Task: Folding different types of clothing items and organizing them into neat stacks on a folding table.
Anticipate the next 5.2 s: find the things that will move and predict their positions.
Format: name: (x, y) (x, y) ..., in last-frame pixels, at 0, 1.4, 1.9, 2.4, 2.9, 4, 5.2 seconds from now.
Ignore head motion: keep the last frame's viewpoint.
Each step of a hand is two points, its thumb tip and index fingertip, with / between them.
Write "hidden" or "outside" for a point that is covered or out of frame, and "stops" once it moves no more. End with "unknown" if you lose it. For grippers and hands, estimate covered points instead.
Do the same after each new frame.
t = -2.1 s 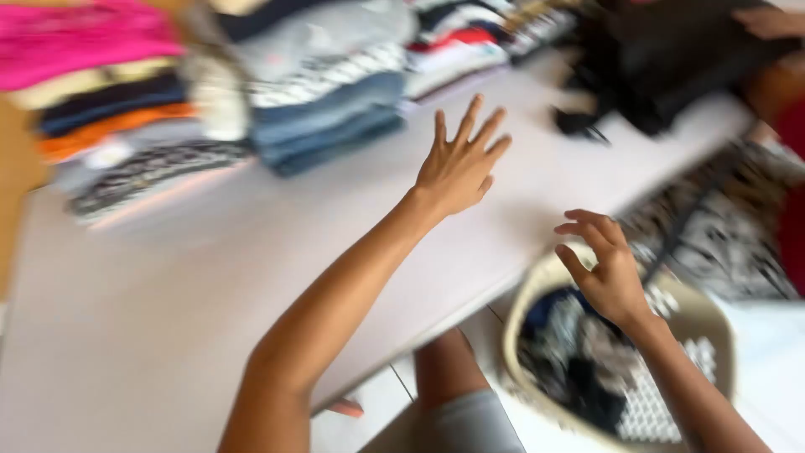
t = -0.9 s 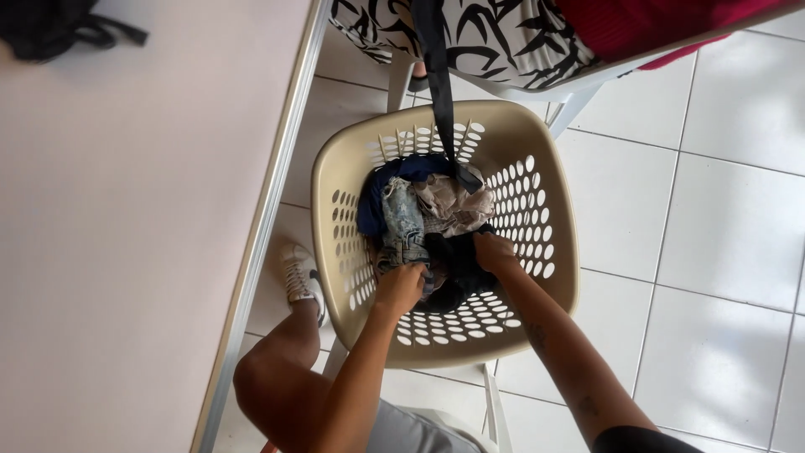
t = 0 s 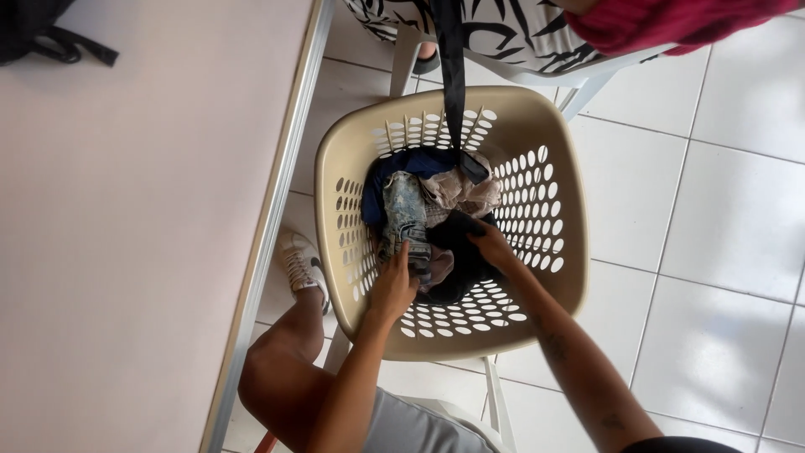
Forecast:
black frayed denim shorts: (460, 258) outside outside outside outside outside outside
left hand: (417, 279)/(407, 243) outside outside outside outside outside outside
right hand: (463, 235)/(459, 225) outside outside outside outside outside outside

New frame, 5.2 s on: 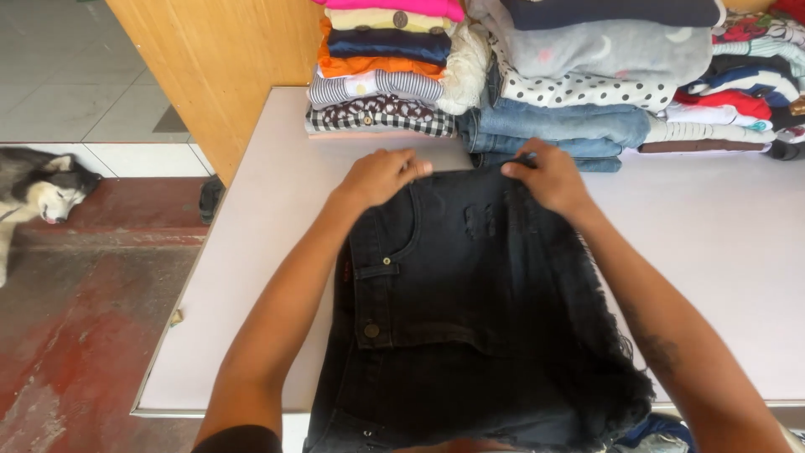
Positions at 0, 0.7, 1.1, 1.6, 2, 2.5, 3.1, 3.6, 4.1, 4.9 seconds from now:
black frayed denim shorts: (472, 325) (466, 326) (466, 333) (462, 334) (482, 326) (486, 323) (488, 323) (484, 325) (491, 323) (476, 324)
left hand: (430, 168)/(408, 180) (445, 199)/(452, 195) (458, 237)/(455, 210) (399, 291)/(385, 251) (410, 244)/(412, 223) (450, 272)/(454, 272) (457, 276)/(464, 280) (480, 267)/(468, 275) (482, 282)/(477, 275) (415, 281)/(404, 274)
right hand: (504, 165)/(516, 159) (508, 180)/(521, 159) (541, 262)/(539, 230) (554, 307)/(569, 294) (516, 261)/(511, 245) (488, 278)/(484, 282) (493, 280)/(494, 275) (493, 285)/(495, 277) (499, 288)/(504, 284) (497, 290)/(504, 288)

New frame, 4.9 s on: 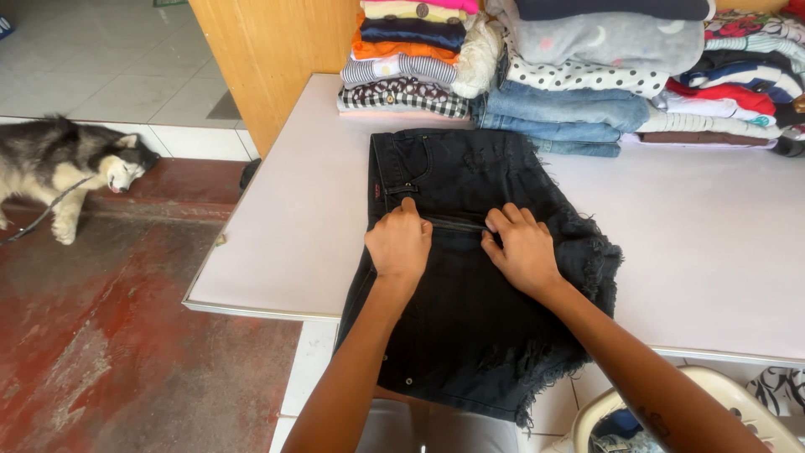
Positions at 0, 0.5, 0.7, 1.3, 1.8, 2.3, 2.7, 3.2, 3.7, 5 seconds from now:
black frayed denim shorts: (468, 267) (467, 266) (467, 265) (466, 271) (465, 270) (473, 275) (472, 273) (490, 305) (498, 263) (464, 282)
left hand: (417, 227)/(409, 220) (414, 224)/(423, 220) (404, 228)/(425, 222) (401, 213)/(416, 213) (377, 252)/(407, 227) (423, 277)/(440, 245) (339, 387)/(390, 308) (377, 431)/(405, 332) (419, 115)/(415, 111) (398, 150)/(397, 149)
right hand: (488, 237)/(494, 236) (495, 251)/(493, 241) (485, 240)/(482, 225) (442, 237)/(435, 230) (523, 302)/(502, 275) (546, 276)/(532, 242) (561, 428)/(552, 361) (619, 402)/(601, 352) (581, 155)/(596, 137) (542, 145)/(558, 140)

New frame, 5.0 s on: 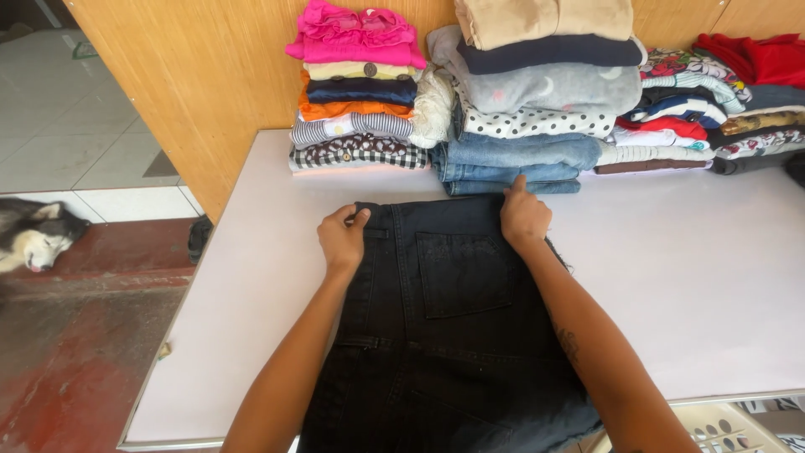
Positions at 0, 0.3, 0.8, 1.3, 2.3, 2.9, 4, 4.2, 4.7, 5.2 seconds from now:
black frayed denim shorts: (447, 340) (457, 337) (456, 334) (467, 341) (481, 341) (496, 341) (488, 356) (500, 395) (463, 299) (473, 299)
left hand: (361, 212)/(359, 209) (366, 218)/(373, 203) (369, 231)/(381, 242) (363, 288)/(317, 242) (402, 334)/(363, 302) (410, 338)/(410, 334) (395, 423)/(399, 356) (385, 448)/(379, 415) (386, 197)/(349, 173) (416, 390)/(426, 362)
right hand: (507, 192)/(521, 185) (478, 203)/(473, 188) (412, 242)/(427, 218) (569, 324)/(579, 288) (605, 334)/(636, 318) (617, 336)/(640, 337) (591, 372)/(611, 349) (651, 427)/(672, 399) (575, 218)/(600, 200) (454, 355)/(451, 323)

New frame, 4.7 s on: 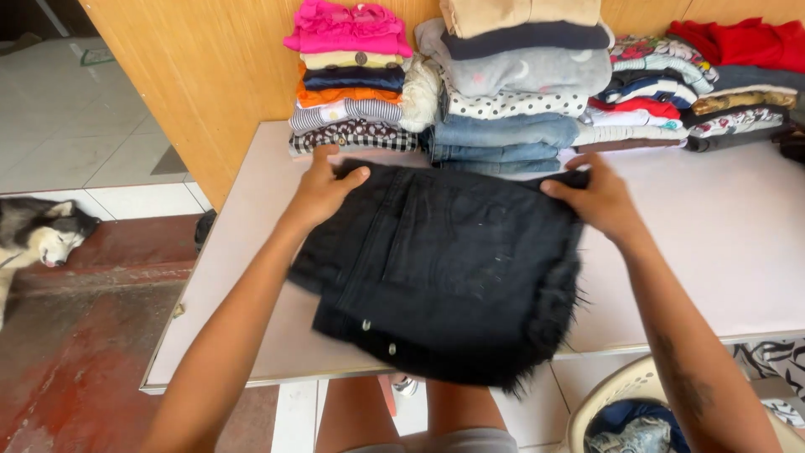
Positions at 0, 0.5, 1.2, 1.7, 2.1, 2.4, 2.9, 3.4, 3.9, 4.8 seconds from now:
black frayed denim shorts: (447, 267) (452, 260) (452, 247) (448, 244) (449, 246) (448, 252) (456, 261) (454, 259) (453, 267) (363, 284)
left hand: (370, 168)/(336, 150) (398, 336)/(408, 314) (389, 290)/(390, 292) (368, 238)/(377, 215) (365, 245)/(339, 202) (382, 199)/(357, 185) (434, 207)/(435, 182) (435, 209)/(435, 181) (444, 321)/(456, 269) (339, 223)/(319, 207)
right hand: (545, 184)/(569, 168) (436, 311)/(433, 283) (513, 267)/(494, 255) (470, 279)/(427, 274) (530, 298)/(492, 277) (518, 322)/(494, 287) (501, 201)/(504, 189) (500, 205)/(507, 187) (495, 211)/(485, 190) (471, 217)/(461, 205)

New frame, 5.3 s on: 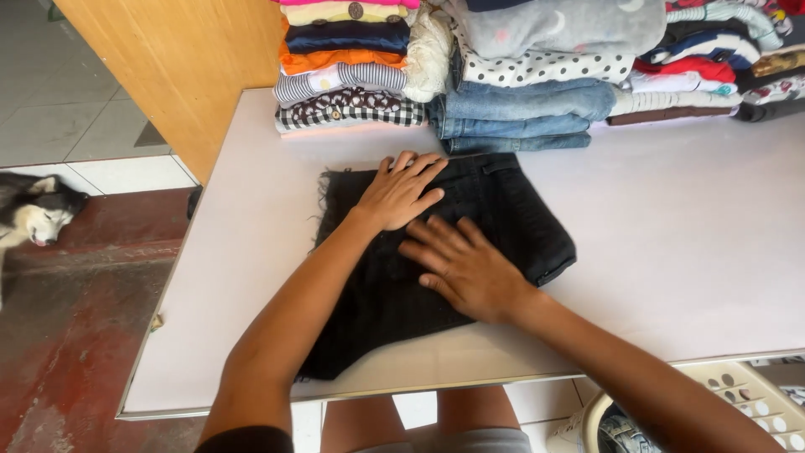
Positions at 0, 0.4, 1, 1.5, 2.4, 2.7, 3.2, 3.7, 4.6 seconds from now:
black frayed denim shorts: (428, 252) (417, 262) (424, 255) (425, 256) (433, 247) (433, 238) (429, 250) (479, 279) (403, 238)
left hand: (440, 191)/(442, 165) (428, 197)/(431, 194) (420, 298)/(419, 256) (365, 234)/(358, 219) (392, 164)/(386, 172) (384, 166)/(379, 143) (325, 280)/(315, 285) (347, 305)/(402, 287) (351, 317)/(366, 278)
right hand: (422, 277)/(403, 247) (445, 229)/(442, 204) (463, 239)/(459, 219) (490, 199)/(485, 184) (492, 168)/(500, 167) (493, 169)/(498, 166) (484, 332)/(462, 282) (584, 354)/(508, 331) (489, 255)/(469, 248)

